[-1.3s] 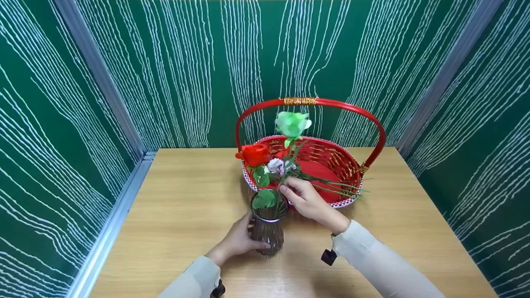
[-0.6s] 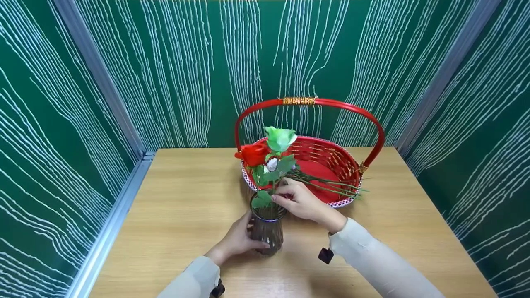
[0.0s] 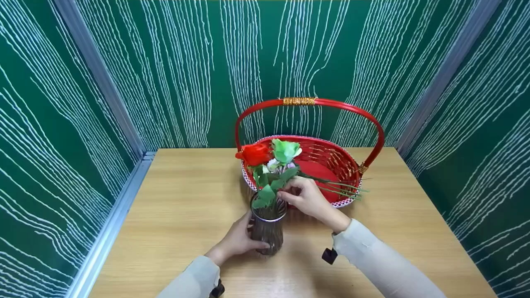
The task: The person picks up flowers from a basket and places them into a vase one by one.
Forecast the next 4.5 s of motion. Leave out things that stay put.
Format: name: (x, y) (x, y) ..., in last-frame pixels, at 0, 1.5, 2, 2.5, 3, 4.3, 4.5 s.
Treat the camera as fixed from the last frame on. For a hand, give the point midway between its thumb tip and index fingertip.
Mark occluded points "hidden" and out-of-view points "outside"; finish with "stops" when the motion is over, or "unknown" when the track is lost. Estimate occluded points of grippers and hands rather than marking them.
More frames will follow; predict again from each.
cream white rose: hidden (282, 171) (282, 171) (282, 171) (282, 171) (270, 165) (265, 148)
right hand: (289, 194) (328, 184) (331, 185) (330, 188) (329, 188) (334, 179) (336, 177)

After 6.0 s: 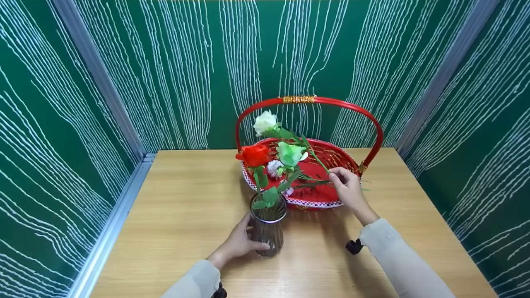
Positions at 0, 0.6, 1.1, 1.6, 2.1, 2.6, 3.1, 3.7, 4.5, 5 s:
cream white rose: (266, 124) (275, 103) (329, 80) (391, 96) (401, 101) (404, 102) (392, 102) (357, 105) (323, 123) (295, 131)
right hand: (340, 173) (336, 171) (336, 172) (337, 173) (340, 170) (335, 167) (320, 173) (307, 181) (292, 196) (286, 205)

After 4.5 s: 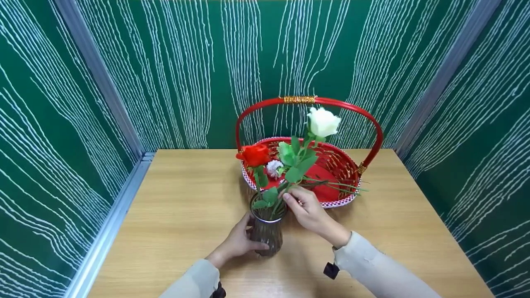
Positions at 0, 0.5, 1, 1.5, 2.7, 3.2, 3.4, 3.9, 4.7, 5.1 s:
cream white rose: (323, 123) (296, 131) (294, 147) (300, 157) stops
right hand: (292, 196) (286, 205) (287, 197) (300, 199) (329, 195) (338, 192) (343, 192) (348, 188) (342, 178) (339, 181)

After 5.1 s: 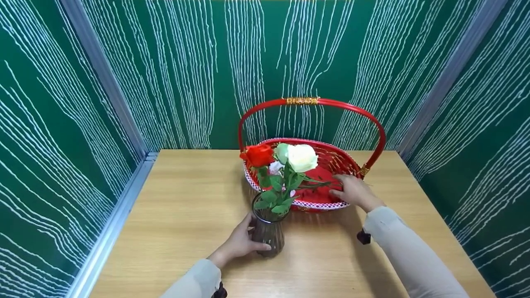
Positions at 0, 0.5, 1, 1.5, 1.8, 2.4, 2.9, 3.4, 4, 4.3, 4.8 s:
pink carnation: (292, 193) (292, 193) (292, 192) (285, 181) (279, 173) (277, 169) (286, 140) (312, 123) (362, 131) (373, 130) (382, 138)
right hand: (341, 182) (342, 182) (342, 183) (342, 181) (344, 179) (345, 179) (337, 181) (332, 186) stops

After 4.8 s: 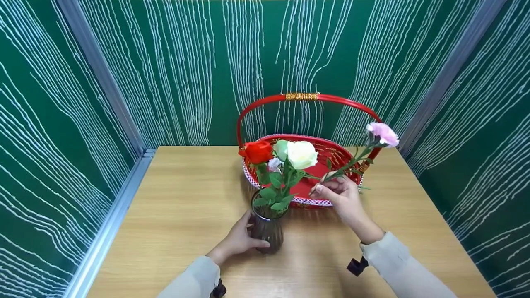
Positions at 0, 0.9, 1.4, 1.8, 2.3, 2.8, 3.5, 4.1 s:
pink carnation: (383, 134) (392, 151) (357, 167) (310, 163) (270, 155) (210, 192) (221, 205) (221, 205)
right hand: (328, 182) (320, 188) (300, 205) (288, 207) (283, 210) (282, 209) (300, 205) (315, 198)

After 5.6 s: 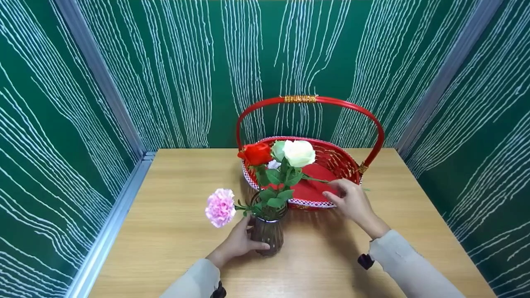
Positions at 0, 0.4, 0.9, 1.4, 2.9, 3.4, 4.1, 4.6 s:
pale blue-white flower with bud: (273, 165) (273, 165) (273, 165) (273, 165) (273, 163) (271, 157) (275, 140) (280, 131)
right hand: (336, 188) (341, 187) (341, 182) (337, 180) (342, 177) stops

